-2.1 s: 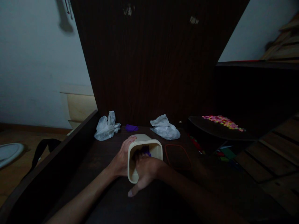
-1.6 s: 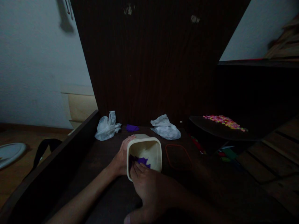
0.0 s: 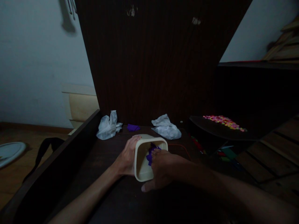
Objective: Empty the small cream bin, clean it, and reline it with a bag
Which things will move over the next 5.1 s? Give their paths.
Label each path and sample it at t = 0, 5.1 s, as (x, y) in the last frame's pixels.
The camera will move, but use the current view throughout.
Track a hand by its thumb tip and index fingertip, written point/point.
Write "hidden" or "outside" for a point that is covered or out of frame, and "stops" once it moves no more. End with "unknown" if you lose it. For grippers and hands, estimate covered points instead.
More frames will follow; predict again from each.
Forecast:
small cream bin: (149, 158) (146, 153)
purple cloth: (153, 154) (143, 141)
right hand: (142, 193)/(142, 158) (140, 151)/(139, 150)

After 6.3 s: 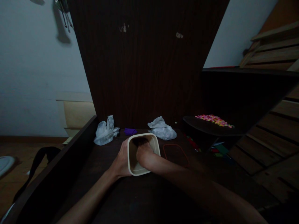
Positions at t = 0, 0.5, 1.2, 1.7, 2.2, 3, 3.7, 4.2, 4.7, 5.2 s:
small cream bin: (143, 154) (143, 155) (142, 151) (142, 148) (141, 151) (148, 155) stops
purple cloth: (140, 142) (135, 150) (135, 160) (143, 158) (150, 137) (152, 121) (131, 132) (131, 136) (131, 135) (130, 132)
left hand: (142, 169)/(135, 140) (141, 169)/(135, 141) (141, 166)/(136, 140) (144, 165)/(136, 137) (144, 165)/(136, 136) (135, 175)/(137, 140) (123, 127)/(124, 128) (132, 130)/(130, 131) (135, 126)/(129, 132) (125, 123)/(121, 125)
right hand: (137, 154)/(136, 151) (137, 157)/(134, 157) (135, 166)/(141, 167) (147, 166)/(144, 160) (149, 131)/(149, 129) (153, 115)/(155, 115) (134, 127)/(135, 126) (130, 130)/(132, 129) (134, 123)/(133, 132) (133, 132)/(136, 130)

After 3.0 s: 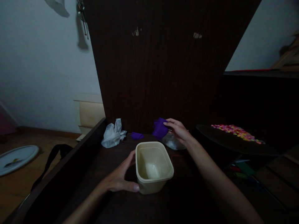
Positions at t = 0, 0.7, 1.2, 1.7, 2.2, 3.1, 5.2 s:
purple cloth: (160, 129) (137, 138) (137, 141) (137, 141) (137, 137) (132, 150) (136, 148)
left hand: (138, 193)/(143, 149) (130, 132)/(131, 133) (138, 136)/(137, 137) (142, 132)/(135, 137) (132, 128)/(127, 130) (122, 151)/(123, 147) (125, 148)/(126, 146)
right hand: (162, 123)/(164, 123) (141, 134)/(142, 132) (136, 135)/(138, 134) (141, 128)/(139, 137) (140, 138)/(143, 135) (137, 143)/(138, 142) unknown

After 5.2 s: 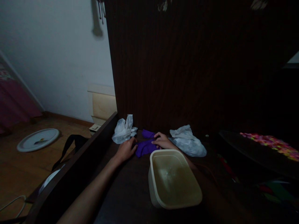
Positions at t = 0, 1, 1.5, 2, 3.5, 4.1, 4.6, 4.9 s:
purple cloth: (147, 147) (148, 148) (149, 147) (149, 147) (148, 143) (149, 136) (156, 136) (157, 136)
left hand: (136, 146)/(137, 143) (137, 145)/(138, 145) (139, 147)/(139, 142) (139, 149)/(138, 148) (140, 151)/(143, 139) (147, 144)/(144, 138) (155, 132)/(152, 125) (159, 128)/(156, 125)

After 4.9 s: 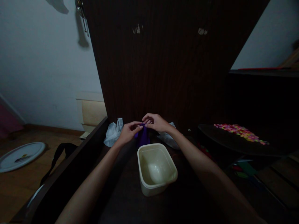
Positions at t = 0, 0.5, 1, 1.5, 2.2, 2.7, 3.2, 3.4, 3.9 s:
left hand: (144, 127)/(143, 125) (142, 125)/(137, 124) (142, 127)/(139, 126) (141, 125)/(137, 124) (138, 119)/(139, 125) (142, 133)/(143, 130) (142, 129)/(142, 127) (142, 127)/(140, 126) (144, 130)/(142, 127)
right hand: (145, 126)/(143, 122) (147, 127)/(147, 124) (147, 128)/(148, 125) (147, 127)/(148, 124) (145, 123)/(148, 120) (145, 124)/(149, 121) (146, 122)/(149, 122) (146, 124)/(146, 129) (143, 131)/(145, 129)

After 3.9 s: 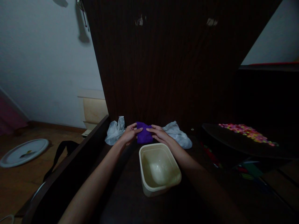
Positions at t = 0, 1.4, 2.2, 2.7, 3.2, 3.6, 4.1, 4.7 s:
purple cloth: (144, 133) (144, 133) (141, 142) (145, 131) (141, 133) stops
left hand: (146, 129)/(144, 126) (142, 129)/(141, 131) (142, 142)/(135, 137) (139, 142)/(140, 137) (140, 145)/(141, 144) (138, 144)/(141, 137) (138, 144)/(140, 139) (118, 138)/(119, 137)

